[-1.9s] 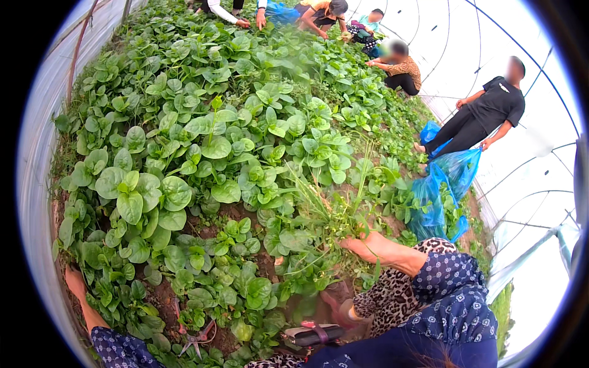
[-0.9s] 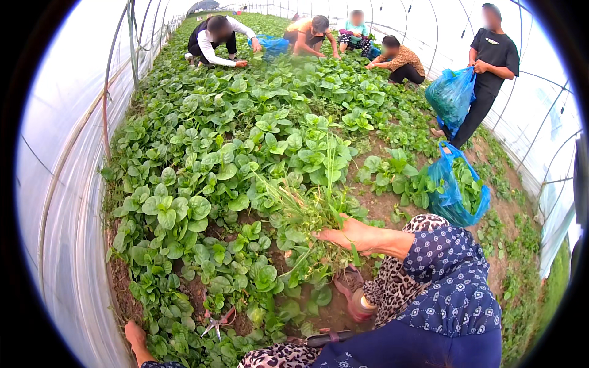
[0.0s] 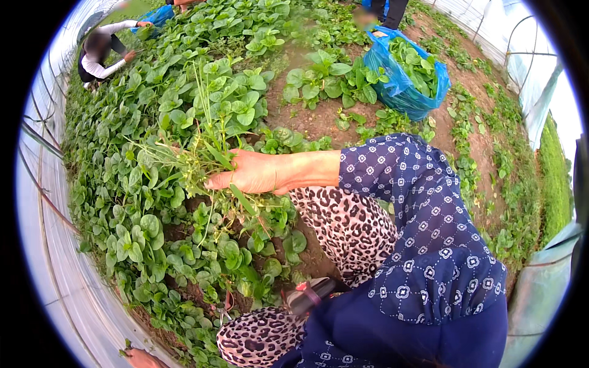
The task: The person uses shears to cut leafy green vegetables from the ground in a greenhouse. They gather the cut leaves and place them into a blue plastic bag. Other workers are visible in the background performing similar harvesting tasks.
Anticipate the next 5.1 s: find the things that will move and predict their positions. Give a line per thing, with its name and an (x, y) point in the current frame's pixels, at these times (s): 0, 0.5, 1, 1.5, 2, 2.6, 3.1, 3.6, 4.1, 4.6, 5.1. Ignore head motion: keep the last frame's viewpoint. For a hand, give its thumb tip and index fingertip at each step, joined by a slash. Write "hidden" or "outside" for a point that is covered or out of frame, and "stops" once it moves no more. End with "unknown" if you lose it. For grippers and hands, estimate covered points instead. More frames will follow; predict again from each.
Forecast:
bunch of grassy weeds: (198, 164) (301, 75) (350, 107) (350, 124) hidden hidden hidden hidden hidden hidden hidden
red-handled pruning shears: (225, 311) (225, 311) (225, 311) (225, 311) (225, 311) (225, 311) (225, 311) (225, 311) (221, 301) (181, 288) (211, 123)
left hand: (123, 351)/(121, 351) (247, 83)/(250, 88) (335, 94)/(324, 110) (356, 105)/(340, 117) (312, 85)/(303, 90) (180, 147)/(166, 154) (130, 239)/(133, 232) (130, 319)/(128, 300) (136, 334)/(134, 314) (129, 294)/(128, 286) (145, 250)/(143, 245)
right hand: (204, 189)/(197, 177) (307, 94)/(304, 88) (343, 108)/(347, 125) (342, 124)/(336, 132) (547, 182)/(543, 188) (341, 103)/(343, 112) (275, 254)/(276, 248) (263, 267)/(264, 263) (233, 291)/(225, 289) (196, 286)/(198, 282) (221, 146)/(228, 151)

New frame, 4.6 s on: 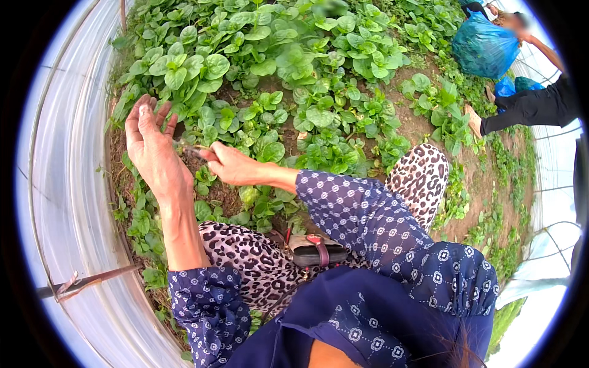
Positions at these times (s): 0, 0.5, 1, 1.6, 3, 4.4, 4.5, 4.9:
red-handled pruning shears: (191, 152) (486, 71) (483, 86) (458, 77) (434, 110) (424, 136) stops
left hand: (142, 107)/(147, 98) (211, 78)/(207, 73) (344, 53)/(338, 48) (274, 15)/(252, 12) (398, 96)/(390, 89) (428, 76)/(417, 70) (425, 58)/(425, 72) (458, 31)/(475, 54)
right hand: (211, 163)/(213, 160) (396, 76)/(393, 84) (438, 84)/(420, 79) (424, 85)/(417, 79) (414, 122)/(419, 119) (496, 63)/(481, 50) (475, 52)/(467, 44) (472, 81)/(456, 84)

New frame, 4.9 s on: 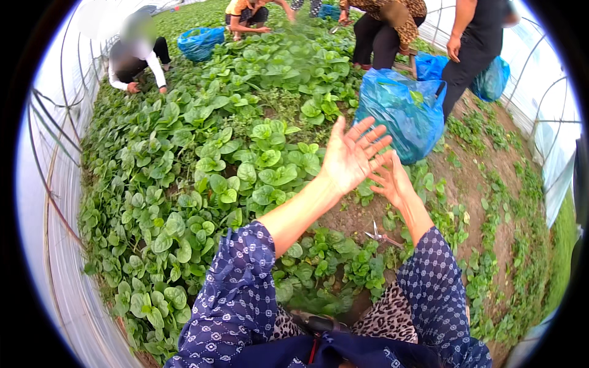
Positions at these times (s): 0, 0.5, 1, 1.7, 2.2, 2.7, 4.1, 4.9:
red-handled pruning shears: (378, 237) (378, 237) (378, 237) (374, 238) (353, 195) (260, 192) (232, 235) (216, 248)
left hand: (339, 120)/(373, 123) (375, 181)/(371, 183) (332, 132)/(354, 148) (305, 229)/(316, 215) (354, 213)/(354, 212) (274, 205)/(281, 206) (248, 234)/(252, 237) (234, 243)/(238, 246)
right hand: (390, 151)/(378, 156) (378, 175)/(367, 179) (364, 182)/(366, 166) (386, 245)/(389, 242) (364, 212)/(362, 219) (385, 266)/(385, 256) (330, 180)/(329, 174) (332, 170)/(333, 170)

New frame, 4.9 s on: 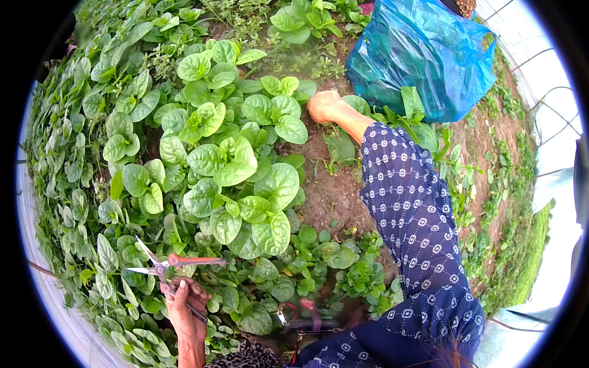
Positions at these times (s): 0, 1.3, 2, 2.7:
red-handled pruning shears: (164, 269) (166, 273) (179, 248) (173, 241)
small weed with long root: (318, 124) (317, 193) hidden hidden
left hand: (180, 282)/(187, 283) (187, 289)/(193, 289) (200, 264)/(205, 263) (198, 258)/(187, 240)
right hand: (319, 114)/(319, 113) (315, 157)/(317, 156) (530, 273)/(524, 274) (398, 151)/(401, 152)

